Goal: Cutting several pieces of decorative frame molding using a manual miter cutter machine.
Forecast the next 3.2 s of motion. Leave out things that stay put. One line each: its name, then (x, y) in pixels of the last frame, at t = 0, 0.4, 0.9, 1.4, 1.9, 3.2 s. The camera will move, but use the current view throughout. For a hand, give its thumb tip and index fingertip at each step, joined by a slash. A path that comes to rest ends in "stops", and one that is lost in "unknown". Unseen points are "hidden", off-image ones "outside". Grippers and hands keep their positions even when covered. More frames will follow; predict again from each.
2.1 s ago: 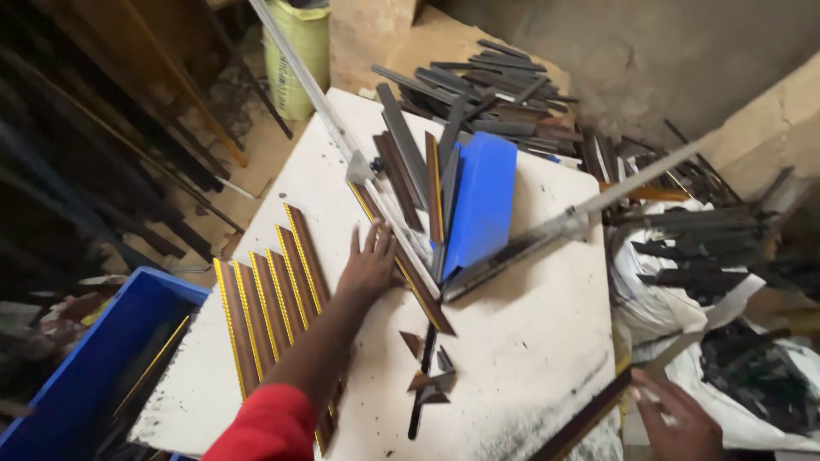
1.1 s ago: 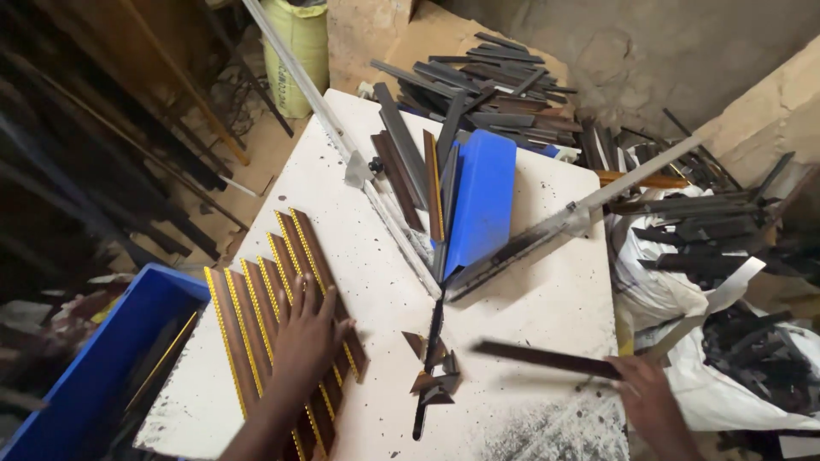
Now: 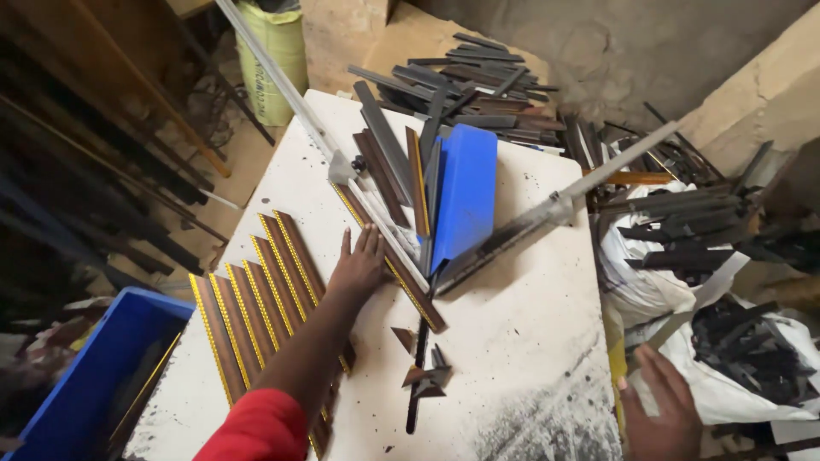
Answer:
brown gold-trimmed molding piece: (314, 284) (314, 284) (314, 284) (314, 284) (314, 284) (266, 344)
brown gold-trimmed molding piece: (391, 259) (390, 242) (343, 287) (332, 283) (332, 283) (285, 319)
bunch of gold-trimmed molding pieces: (254, 327) (254, 327) (254, 327) (254, 327) (254, 327) (181, 430)
small triangular molding offcuts: (427, 370) (427, 370) (438, 379) (416, 366) (467, 334) hidden
left hand: (396, 282)/(379, 233) (399, 266)/(384, 220) (366, 291)/(350, 261) (334, 349)/(317, 323) (325, 350)/(312, 318) (274, 382)/(233, 360)
right hand: (621, 382)/(638, 354) (642, 384)/(658, 359) (463, 402)/(457, 378) (393, 386)/(385, 363) (452, 357)/(451, 327) (327, 323)/(328, 298)

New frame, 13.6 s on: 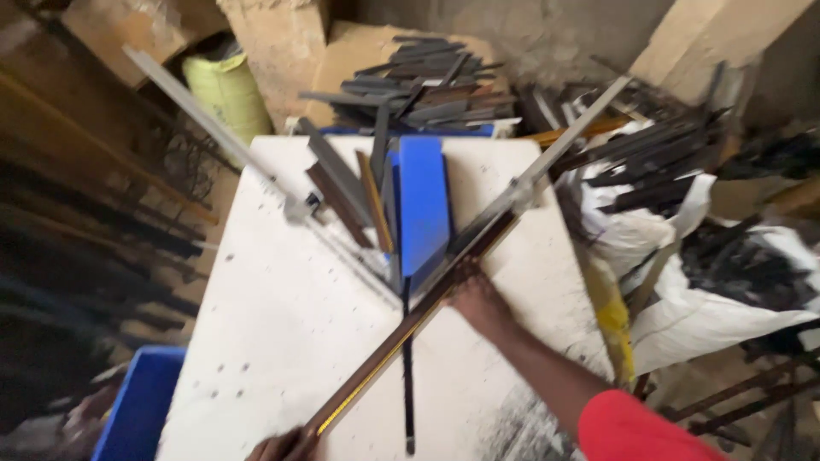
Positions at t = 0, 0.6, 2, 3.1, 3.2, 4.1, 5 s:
long gold-trimmed molding strip: (384, 355) (356, 363) (372, 360) (348, 416) (376, 407) (374, 353) (320, 410)
left hand: (307, 448)/(310, 434) (310, 422)/(313, 404) outside/(309, 453) (325, 457)/(334, 427) (371, 427)/(382, 405) (293, 447)/(298, 424) (306, 446)/(315, 417)
right hand: (444, 302)/(464, 264) (442, 289)/(462, 254) (437, 306)/(460, 266) (468, 376)/(472, 346) (434, 399)/(438, 351) (440, 293)/(472, 246) (476, 348)/(481, 318)

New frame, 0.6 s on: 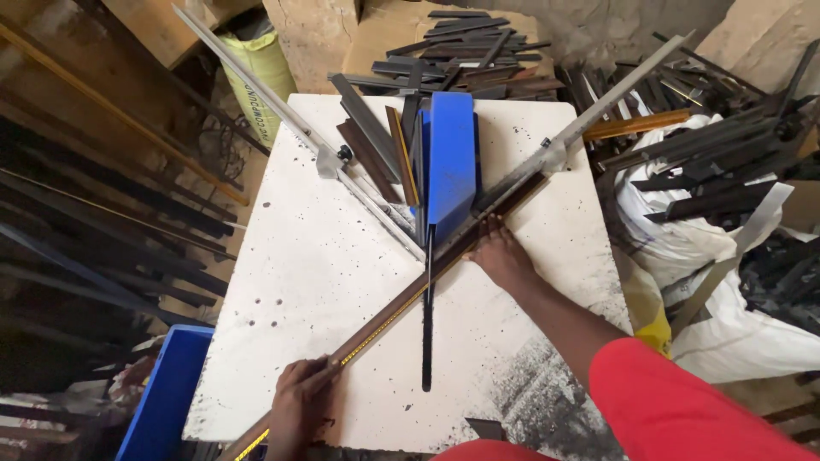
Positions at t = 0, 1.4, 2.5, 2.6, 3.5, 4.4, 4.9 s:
long gold-trimmed molding strip: (378, 327) (393, 325) (370, 376) (397, 369) (396, 319) (343, 369) (416, 306)
left hand: (333, 379)/(336, 362) (325, 431)/(333, 409) (347, 413)/(356, 386) (392, 388)/(403, 368) (317, 402)/(322, 382) (329, 401)/(338, 375) (385, 364)/(388, 352)
right hand: (466, 259)/(487, 224) (460, 275)/(485, 236) (489, 344)/(494, 316) (454, 364)/(460, 318) (463, 262)/(498, 216) (499, 317)/(505, 289) (433, 314)/(445, 277)

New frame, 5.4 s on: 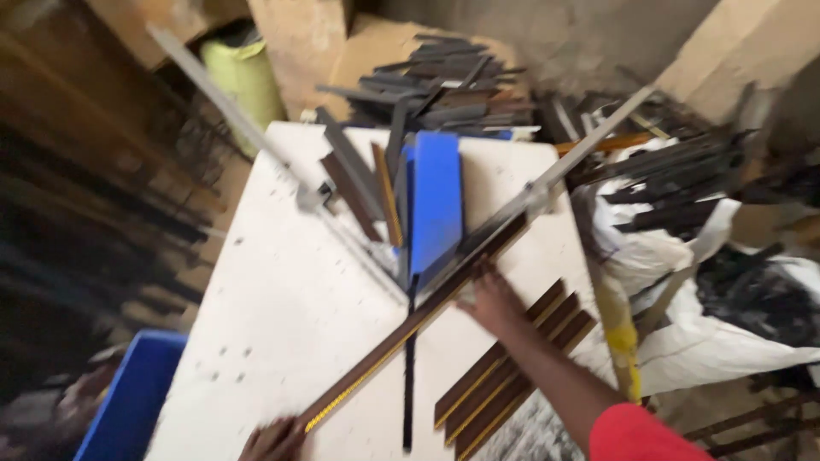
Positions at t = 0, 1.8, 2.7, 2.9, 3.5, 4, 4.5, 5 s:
long gold-trimmed molding strip: (382, 355) (388, 341) (321, 395) (331, 400) (404, 330) (370, 351) (360, 352) (380, 382)
brown gold-trimmed molding piece: hidden hidden (488, 286) (494, 321) (515, 333) stops
left hand: (295, 441)/(298, 421) (310, 417)/(306, 399) (308, 422)/(308, 405) (317, 428)/(322, 408) (339, 400)/(338, 384) (309, 410)/(312, 394) (314, 402)/(313, 390) (390, 372)/(389, 361)
right hand: (451, 304)/(476, 260) (460, 287)/(484, 247) (467, 316)/(478, 278) (474, 346)/(489, 309) (457, 287)/(477, 257) (455, 287)/(484, 248) (458, 287)/(480, 254) (438, 379)/(446, 334)

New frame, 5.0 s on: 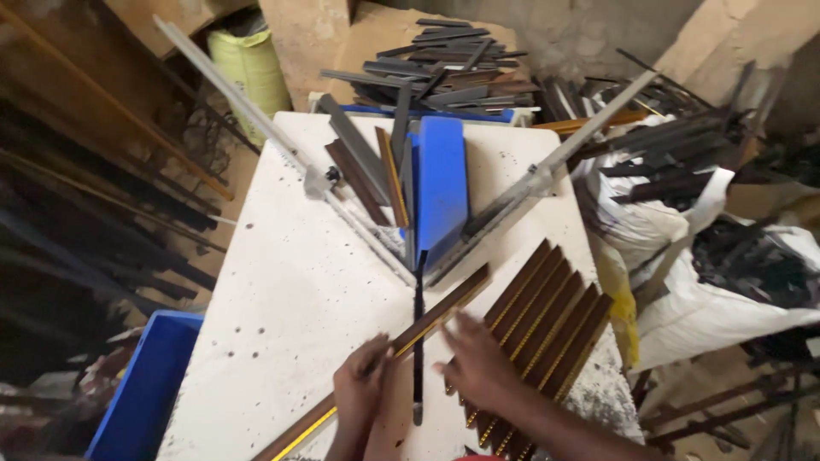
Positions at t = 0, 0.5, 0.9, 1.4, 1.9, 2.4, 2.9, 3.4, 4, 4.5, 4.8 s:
long gold-trimmed molding strip: (378, 362) (410, 310) (384, 326) (377, 329) (422, 331) (464, 260) (472, 253) (477, 277) (388, 285) (383, 269) (380, 266)
left hand: (387, 353)/(386, 342) (341, 394)/(333, 378) (329, 387)/(334, 367) (332, 378)/(334, 360) (399, 332)/(395, 316) (319, 368)/(309, 351) (312, 365)/(306, 349) (315, 361)/(311, 349) (343, 355)/(338, 334) (384, 281)/(377, 256) (380, 286)/(370, 249)
right hand: (435, 359)/(443, 316) (463, 273)/(479, 243) (454, 270)/(482, 234) (456, 270)/(481, 231) (419, 357)/(435, 314) (465, 274)/(480, 247) (460, 273)/(483, 255) (489, 268)/(485, 258) (478, 313)/(473, 294) (526, 342)/(524, 313) (549, 354)/(548, 324)

